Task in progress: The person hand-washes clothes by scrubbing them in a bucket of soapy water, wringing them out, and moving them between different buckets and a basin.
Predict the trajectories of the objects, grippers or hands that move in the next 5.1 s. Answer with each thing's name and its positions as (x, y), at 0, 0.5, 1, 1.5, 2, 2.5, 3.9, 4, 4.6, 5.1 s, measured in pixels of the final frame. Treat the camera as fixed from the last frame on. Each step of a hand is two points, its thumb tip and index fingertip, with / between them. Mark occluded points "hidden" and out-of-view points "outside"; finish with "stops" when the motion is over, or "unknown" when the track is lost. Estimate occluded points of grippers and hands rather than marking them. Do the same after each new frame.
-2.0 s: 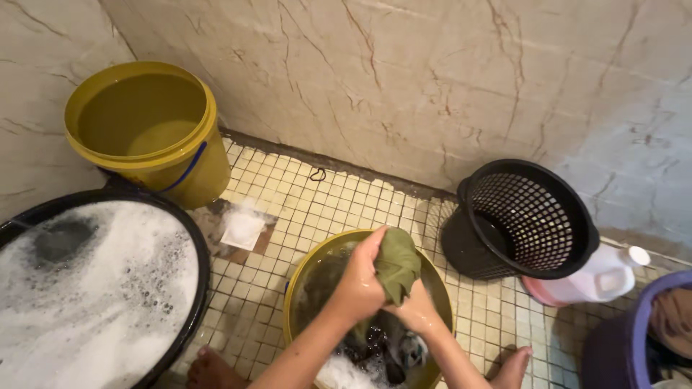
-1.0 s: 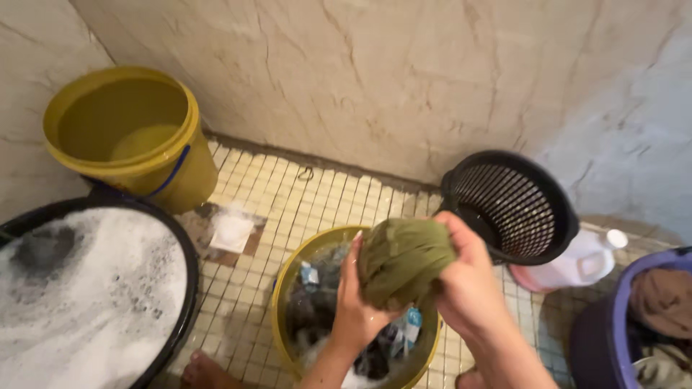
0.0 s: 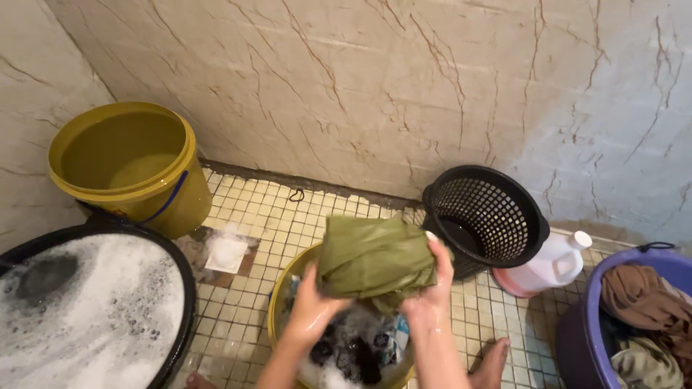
olive green garment: (375, 259) (362, 254) (396, 261) (352, 263) (607, 249) (607, 291) stops
blue and white checkered garment: (396, 335) (396, 335) (396, 335) (396, 335) (396, 335) (396, 335) (343, 240) (328, 246) stops
left hand: (353, 281)/(335, 249) (316, 231)/(334, 222) (390, 305)/(404, 288) (363, 310)/(365, 306) (613, 216)/(547, 169) (482, 260)/(478, 235) (287, 206)/(310, 199) (290, 211)/(308, 204) (313, 333)/(314, 325) (308, 208)/(315, 196)
right hand: (431, 240)/(421, 230) (403, 227)/(379, 220) (358, 216)/(348, 230) (323, 236)/(328, 234) outside/(678, 253) (550, 264)/(542, 252) (384, 215)/(393, 218) (364, 243)/(365, 237) (366, 354)/(366, 349) (359, 222)/(350, 217)

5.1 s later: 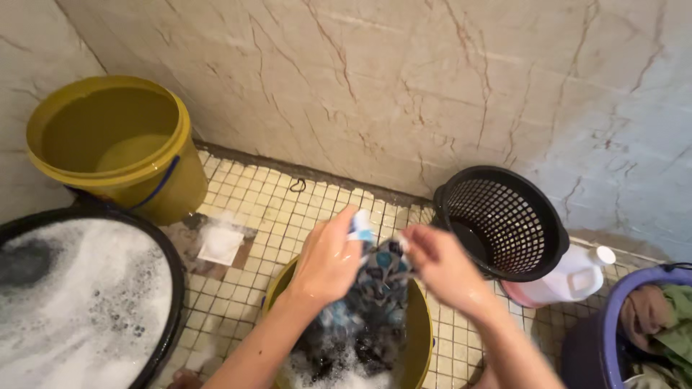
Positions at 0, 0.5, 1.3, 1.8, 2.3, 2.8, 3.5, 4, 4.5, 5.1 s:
blue and white checkered garment: (373, 276) (350, 325) (365, 300) (478, 283) (349, 298) (361, 287) (360, 317) (370, 277) (398, 306) (364, 333)
left hand: (352, 232)/(357, 216) (382, 261)/(391, 246) (363, 336)/(325, 262) (354, 314)/(323, 272) (349, 294)/(333, 263) (316, 286)/(322, 267) (320, 287)/(357, 283) (306, 247)/(330, 239) (410, 349)/(402, 323) outside
right hand: (408, 249)/(395, 240) (382, 281)/(373, 258) (372, 287)/(372, 281) unknown

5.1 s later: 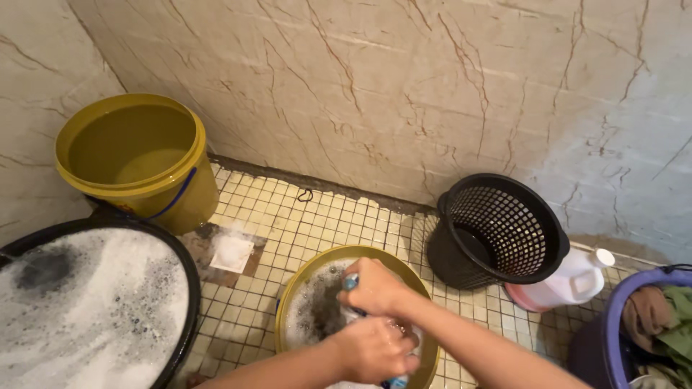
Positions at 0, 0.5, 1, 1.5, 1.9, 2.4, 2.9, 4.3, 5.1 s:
blue and white checkered garment: (373, 324) (539, 261) (650, 351) stops
black garment: hidden hidden hidden (346, 313) (360, 308) (458, 191) (379, 255) (380, 235) (398, 241)
left hand: (405, 367)/(407, 361) (566, 237)/(539, 218) (601, 290)/(594, 242) (327, 367)/(326, 324) (323, 326)/(329, 305) (361, 297)/(352, 272) (386, 242)/(377, 219) (388, 283)/(333, 214) (386, 250)/(372, 223)
right hand: (342, 302)/(350, 296) (646, 266)/(604, 260) outside (352, 331)/(359, 312) (364, 282)/(365, 274) (526, 93)/(517, 97) (376, 337)/(365, 264) (386, 250)/(377, 208) (478, 247)/(441, 222)

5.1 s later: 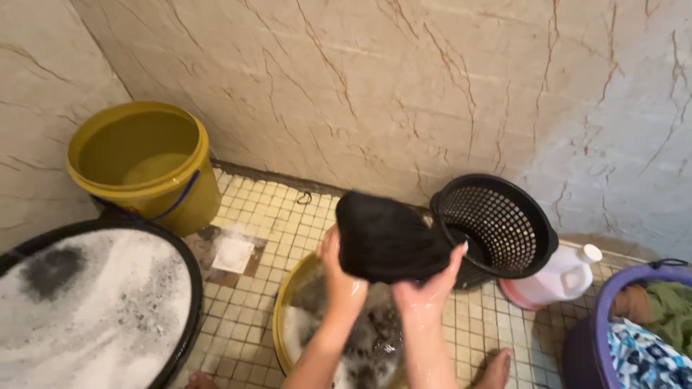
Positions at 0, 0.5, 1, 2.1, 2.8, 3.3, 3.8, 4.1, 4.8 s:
black garment: (389, 240) (372, 234) (418, 287) outside hidden hidden hidden hidden hidden
black garment with white tag: hidden hidden hidden hidden (348, 296) (343, 315) (402, 239) (363, 277) (351, 284)
left hand: (379, 247)/(365, 224) (332, 203)/(356, 198) (419, 323)/(449, 294) (653, 227)/(633, 249) (353, 276)/(347, 264) (315, 310)/(319, 284) (349, 282)/(350, 268) (324, 259)/(329, 248) (320, 248)/(322, 245)
right hand: (462, 244)/(429, 223) (429, 211)/(409, 195) (370, 204)/(373, 230) outside (348, 308)/(354, 279) (343, 317)/(343, 308) (447, 210)/(440, 198) (407, 279)/(394, 251) (368, 301)/(369, 273)

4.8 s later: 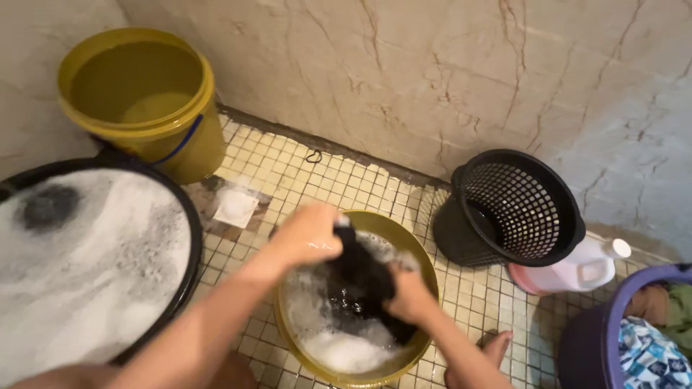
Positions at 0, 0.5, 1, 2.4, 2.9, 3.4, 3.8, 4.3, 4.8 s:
black garment with white tag: (365, 281) (344, 323) (424, 258) (400, 235) (419, 230) (399, 281) (413, 252) (408, 252) (427, 215)
left hand: (333, 240)/(336, 234) (332, 330)/(335, 298) (405, 292)/(339, 230) (317, 224)/(402, 234) (407, 216)/(394, 195) (477, 385)/(468, 360) (431, 334)/(443, 313) (364, 223)/(415, 238) (432, 219)/(379, 169)
right hand: (383, 300)/(385, 267) (369, 326)/(372, 316) (463, 249)/(453, 227) (402, 229)/(414, 181) (488, 216)/(459, 207) (358, 270)/(369, 245) (395, 203)/(401, 202) (387, 201)/(405, 194) (537, 209)/(500, 214)

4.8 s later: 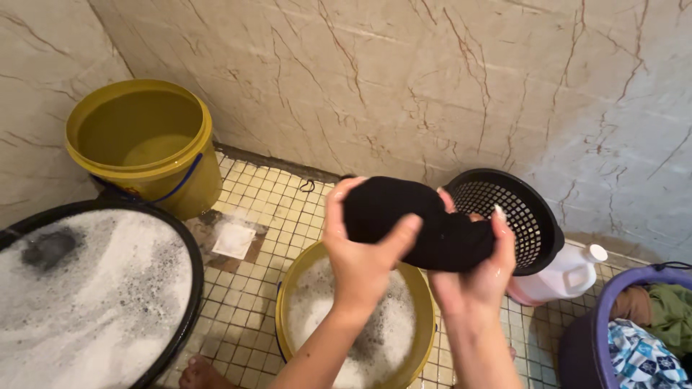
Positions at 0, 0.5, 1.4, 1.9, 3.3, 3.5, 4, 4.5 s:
black garment with white tag: (416, 225) (457, 247) outside outside outside outside outside hidden
left hand: (413, 219)/(370, 183) (522, 348)/(541, 332) outside outside outside outside outside outside
right hand: (498, 210)/(470, 215) (399, 203)/(412, 217) outside outside outside outside outside unknown

